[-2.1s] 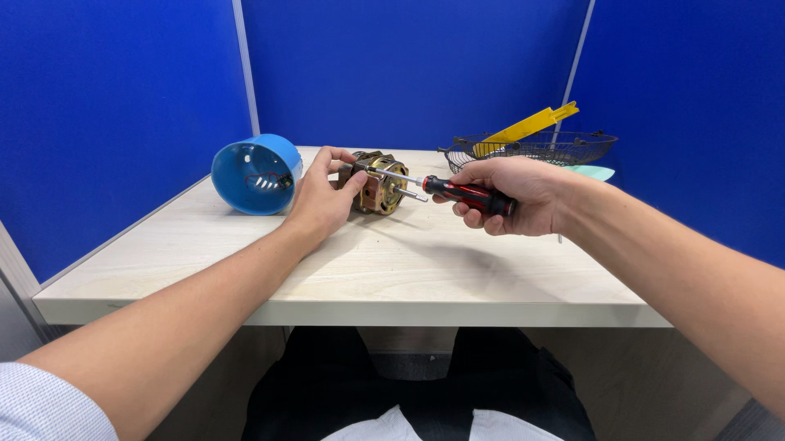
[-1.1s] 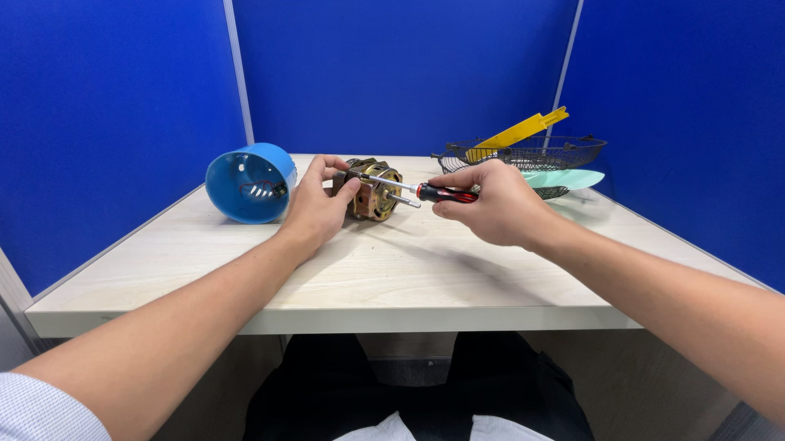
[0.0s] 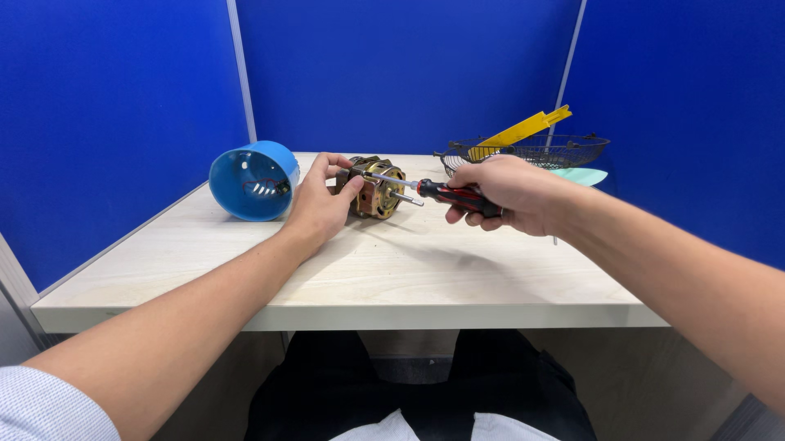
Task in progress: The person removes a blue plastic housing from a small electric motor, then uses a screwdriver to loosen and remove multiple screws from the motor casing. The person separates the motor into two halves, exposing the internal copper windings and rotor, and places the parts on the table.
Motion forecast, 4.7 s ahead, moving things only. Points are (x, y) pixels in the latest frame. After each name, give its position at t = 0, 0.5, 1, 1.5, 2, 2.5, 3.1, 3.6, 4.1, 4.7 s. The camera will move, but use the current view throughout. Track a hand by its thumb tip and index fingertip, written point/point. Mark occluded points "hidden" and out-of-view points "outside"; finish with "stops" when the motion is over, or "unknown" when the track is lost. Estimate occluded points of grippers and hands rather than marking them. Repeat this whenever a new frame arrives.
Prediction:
right hand: (454, 176)/(454, 198) (436, 208)/(433, 182) (440, 200)/(442, 191) (452, 176)/(450, 198) (439, 187)/(443, 195) (438, 207)/(428, 181) (433, 199)/(436, 193) (441, 185)/(448, 211) (439, 186)/(446, 205) (433, 199)/(435, 179)

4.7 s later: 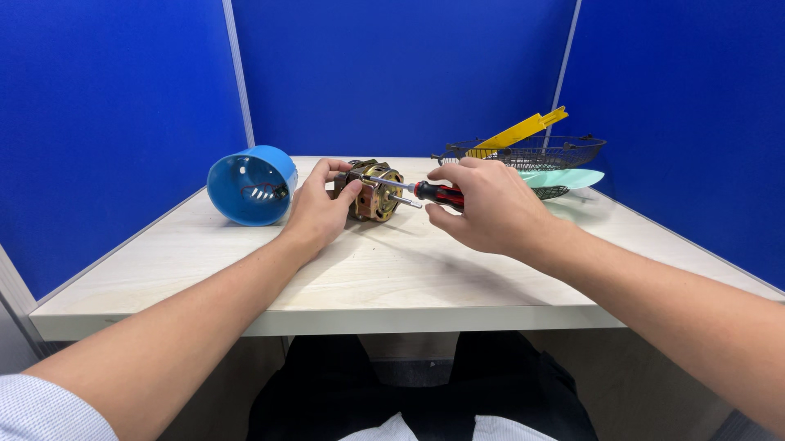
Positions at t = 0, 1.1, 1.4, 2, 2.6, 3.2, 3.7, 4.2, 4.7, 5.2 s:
right hand: (432, 203)/(434, 183) (437, 202)/(433, 187) (437, 190)/(444, 210) (434, 184)/(442, 197) (430, 209)/(425, 180) (432, 203)/(426, 184) (441, 187)/(444, 211) (437, 190)/(444, 193) (434, 206)/(426, 187) (435, 191)/(444, 208)

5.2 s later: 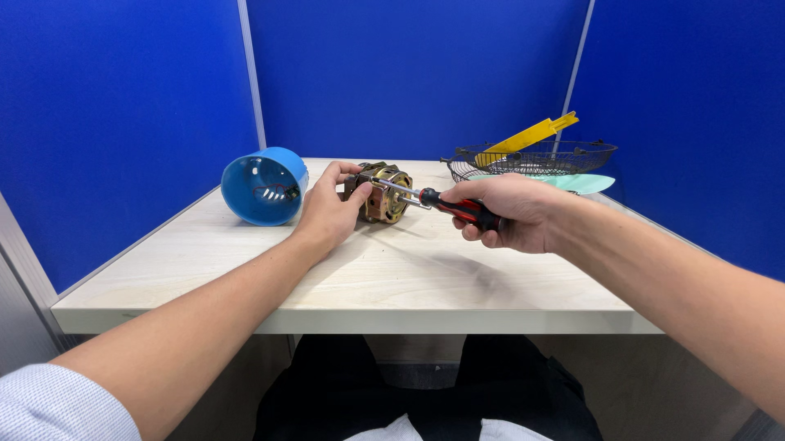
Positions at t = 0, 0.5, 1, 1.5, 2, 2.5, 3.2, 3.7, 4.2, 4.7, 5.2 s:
red and black screwdriver: (439, 201) (437, 199) (442, 195) (439, 198) (442, 206) (444, 197) (443, 195) (447, 200) (448, 204) (445, 167) (408, 137)
right hand: (447, 194)/(456, 211) (447, 195)/(457, 210) (453, 213)/(445, 187) (446, 203)/(450, 207) (450, 198)/(452, 220) (442, 213)/(444, 188) (444, 201)/(448, 192) (452, 218)/(439, 190) (463, 223)/(452, 196) (418, 201)/(441, 197) (386, 181)/(409, 161)

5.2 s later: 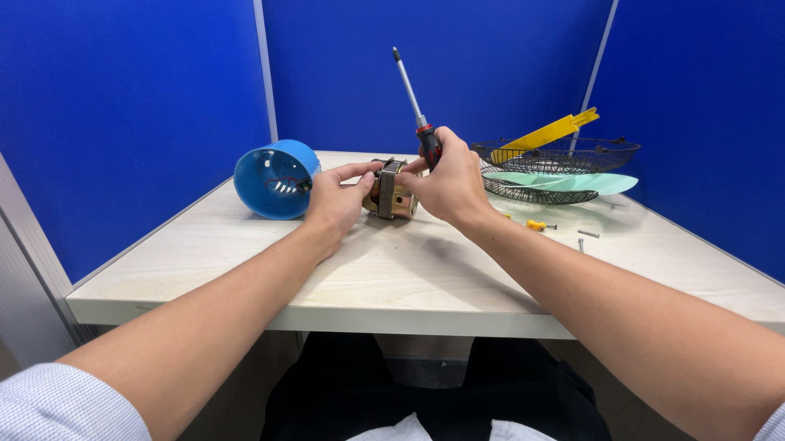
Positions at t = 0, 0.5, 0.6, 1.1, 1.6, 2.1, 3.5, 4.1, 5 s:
red and black screwdriver: (424, 131) (426, 131) (423, 131) (427, 132) (428, 134) (424, 137) (486, 149) (601, 190) (592, 196)
long silver screw: hidden hidden hidden hidden hidden hidden (455, 187) (567, 231) (565, 241)
right hand: (400, 176)/(424, 156) (404, 175)/(423, 157) (405, 175)/(422, 156) (406, 174)/(422, 158) (405, 176)/(420, 156) (405, 177)/(419, 162) (465, 185)/(479, 175) (582, 228)/(596, 216) (576, 228)/(592, 221)

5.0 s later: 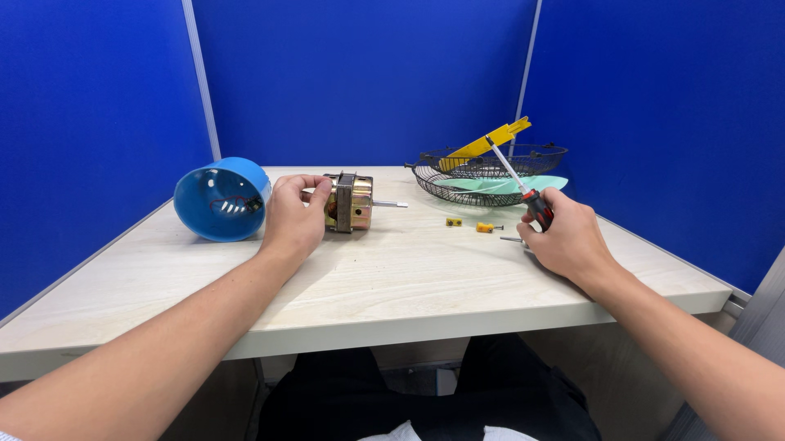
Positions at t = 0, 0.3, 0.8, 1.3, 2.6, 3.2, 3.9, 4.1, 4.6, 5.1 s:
red and black screwdriver: (530, 195) (467, 175) (361, 158) (342, 165) (503, 193) (503, 183) (407, 173) (411, 174) stops
left hand: (328, 182)/(326, 188) (331, 183)/(330, 189) (341, 186)/(340, 191) (341, 191)/(339, 195) (329, 184)/(313, 185) (309, 184)/(309, 186) (350, 210)/(313, 176) (372, 237)/(314, 170) (369, 228)/(312, 171) (362, 216)/(310, 170)
right hand: (519, 226)/(532, 218) (439, 221)/(465, 206) (348, 199)/(362, 174) (345, 198)/(354, 173) (495, 234)/(513, 221) (484, 219)/(504, 215) (375, 222)/(397, 190) (385, 216)/(401, 183) (394, 201)/(405, 188) (394, 202)/(406, 187)

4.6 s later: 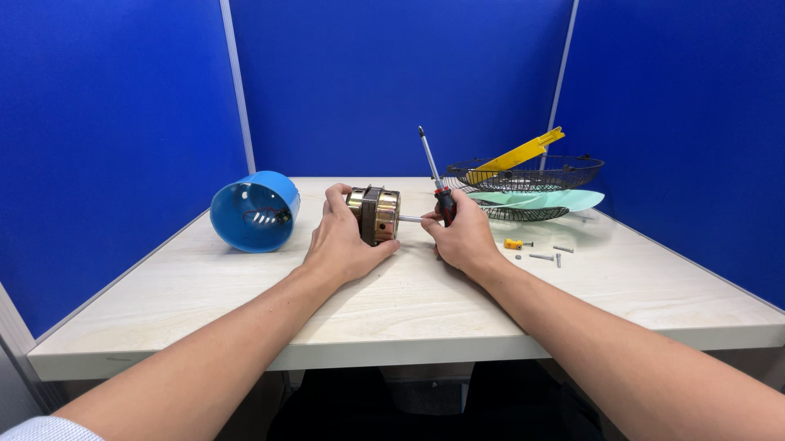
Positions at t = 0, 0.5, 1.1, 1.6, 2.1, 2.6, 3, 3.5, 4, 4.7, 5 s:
red and black screwdriver: (442, 191) (442, 191) (440, 192) (439, 193) (438, 195) (435, 202) (415, 222) (418, 231) stops
left hand: (396, 247)/(342, 189) (390, 235)/(340, 188) (391, 219)/(344, 185) (392, 231)/(348, 185) (392, 224)/(348, 188) (389, 230)/(345, 196) (372, 223)/(331, 196) (371, 223)/(328, 198) (371, 224)/(335, 190) stops
right hand: (422, 220)/(434, 206) (422, 221)/(435, 206) (420, 222)/(436, 213) (420, 227)/(437, 217) (418, 229)/(436, 218) (425, 229)/(439, 222) (424, 234)/(422, 230) (426, 236)/(420, 237) (432, 228)/(417, 234) (433, 221)/(429, 238) (428, 226)/(422, 238)

